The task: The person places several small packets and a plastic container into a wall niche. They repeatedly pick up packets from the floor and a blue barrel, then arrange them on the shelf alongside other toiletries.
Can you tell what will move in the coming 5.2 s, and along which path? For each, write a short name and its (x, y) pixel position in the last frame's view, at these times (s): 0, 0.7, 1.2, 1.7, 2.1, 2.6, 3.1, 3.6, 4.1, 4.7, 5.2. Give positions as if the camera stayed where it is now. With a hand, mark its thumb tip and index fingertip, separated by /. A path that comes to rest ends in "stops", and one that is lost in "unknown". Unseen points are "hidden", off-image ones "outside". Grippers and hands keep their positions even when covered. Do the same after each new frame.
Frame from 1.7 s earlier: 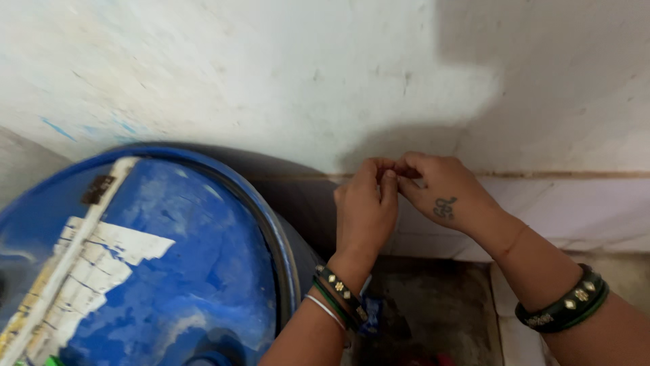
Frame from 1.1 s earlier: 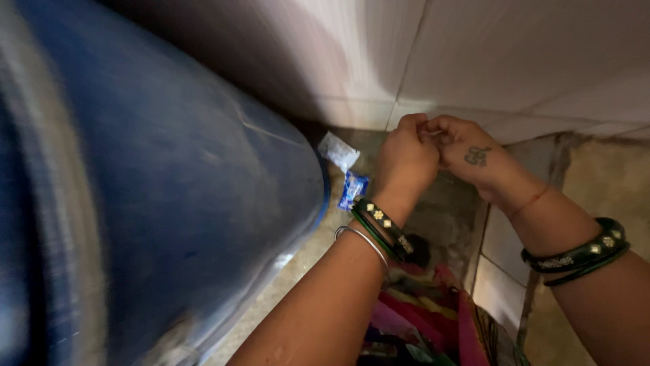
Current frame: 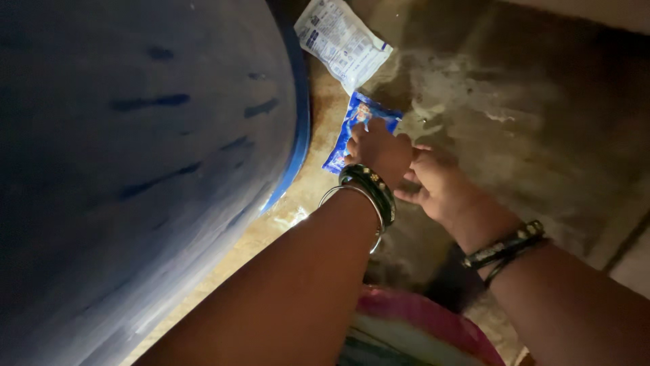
blue Surf Excel packet: (360, 132) (361, 135) (437, 87) hidden hidden hidden hidden hidden hidden hidden hidden
left hand: (405, 138)/(380, 122) (361, 121)/(330, 115) (411, 52)/(379, 71) unknown
right hand: (404, 154)/(405, 148) (376, 135)/(370, 138) (444, 59)/(440, 71) unknown

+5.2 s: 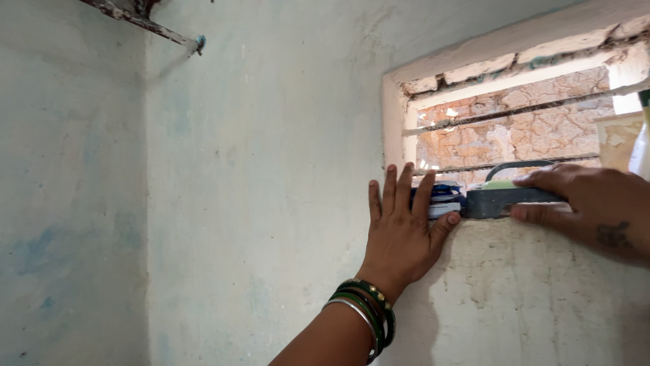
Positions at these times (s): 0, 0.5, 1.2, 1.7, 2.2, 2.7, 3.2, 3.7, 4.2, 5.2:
grey plastic soap container: (513, 200) (543, 212) (529, 215) stops
left hand: (458, 215)/(428, 172) (508, 213)/(484, 171) (497, 220)/(482, 174) (514, 236)/(494, 187) outside/(513, 343) outside outside outside outside outside
right hand: (513, 207)/(528, 185) (488, 184)/(493, 179) (587, 126)/(597, 104) (584, 214)/(572, 185) outside/(525, 341) outside outside outside unknown

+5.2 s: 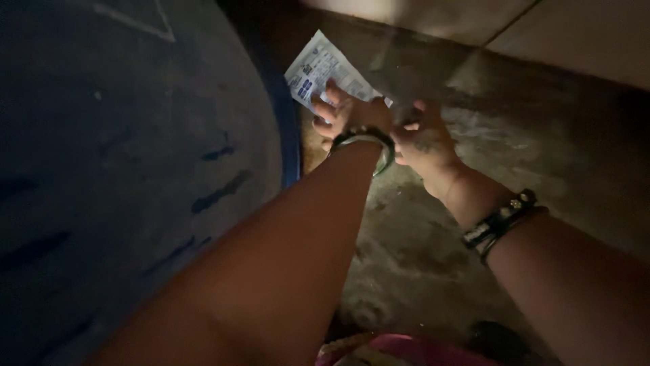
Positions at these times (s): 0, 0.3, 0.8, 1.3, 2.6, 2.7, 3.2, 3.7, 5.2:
blue Surf Excel packet with white back: (333, 79) (350, 85) (373, 99) (569, 150) hidden hidden hidden hidden hidden
left hand: (380, 104)/(327, 82) (371, 99)/(311, 92) (383, 87)/(332, 61) (490, 127)/(377, 28) unknown
right hand: (393, 131)/(412, 105) (404, 98)/(395, 102) (394, 108)/(396, 136) (600, 95)/(536, 76) unknown

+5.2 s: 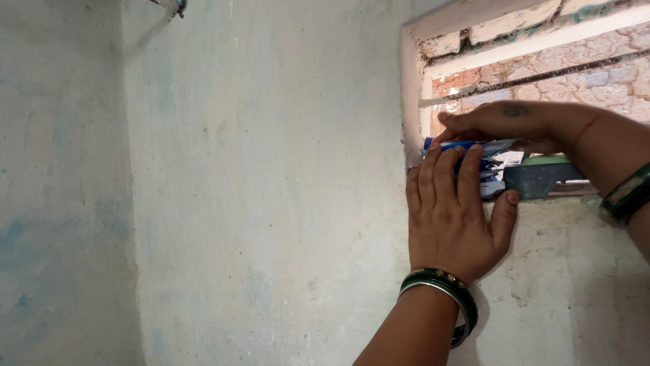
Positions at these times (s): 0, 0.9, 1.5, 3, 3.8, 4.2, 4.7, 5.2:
blue Surf Excel packet with white back: (470, 147) (465, 160) (447, 167) stops
grey plastic soap container: (559, 178) (559, 178) (614, 190) (563, 196) stops
left hand: (513, 192)/(468, 152) (508, 205)/(471, 158) (620, 217)/(597, 140) outside outside outside outside outside
right hand: (440, 117)/(445, 144) (529, 125)/(543, 129) (584, 203)/(587, 166) outside outside outside outside outside

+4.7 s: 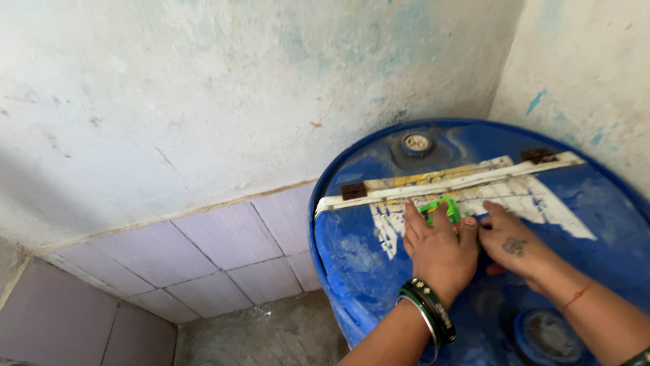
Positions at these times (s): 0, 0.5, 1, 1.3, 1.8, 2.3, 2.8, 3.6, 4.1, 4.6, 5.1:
bunch of green sachets: (440, 211) (450, 213) (461, 204) (459, 201) (478, 203) outside hidden hidden hidden hidden hidden
left hand: (469, 220)/(442, 203) (453, 218)/(444, 199) (453, 208)/(434, 198) (469, 204)/(440, 193) (478, 191)/(457, 187) outside unknown
right hand: (466, 219)/(483, 202) (451, 234)/(459, 209) (463, 211)/(461, 195) (468, 214)/(468, 199) (483, 214)/(479, 195) outside unknown

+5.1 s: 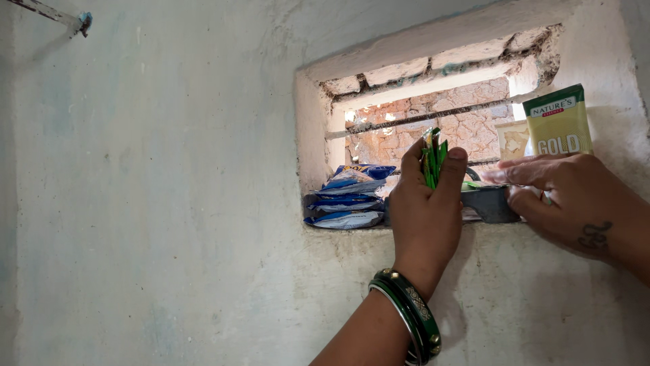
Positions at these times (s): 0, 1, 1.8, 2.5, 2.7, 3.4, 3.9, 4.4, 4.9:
bunch of green sachets: (434, 160) (463, 156) (454, 155) (428, 144) (429, 141) (441, 133) (449, 113) (458, 143) (439, 142)
short strip of green sachets: hidden (488, 181) (491, 170) (491, 140) (492, 133) (498, 143) (496, 172) (482, 189) (488, 184)
left hand: (461, 152)/(429, 146) (504, 149)/(481, 125) (475, 147)/(469, 141) (447, 156)/(453, 141) (447, 153)/(454, 146) (471, 136)/(463, 137) (460, 119)/(439, 84) (464, 160)/(445, 116) (456, 141)/(430, 117)
right hand: (512, 191)/(494, 175) (476, 219)/(500, 119) (477, 211)/(482, 147) (496, 150)/(497, 112) (508, 139)/(507, 120) (505, 132)/(509, 113) (492, 142)/(482, 142) (477, 168)/(494, 184) (471, 192)/(480, 169)

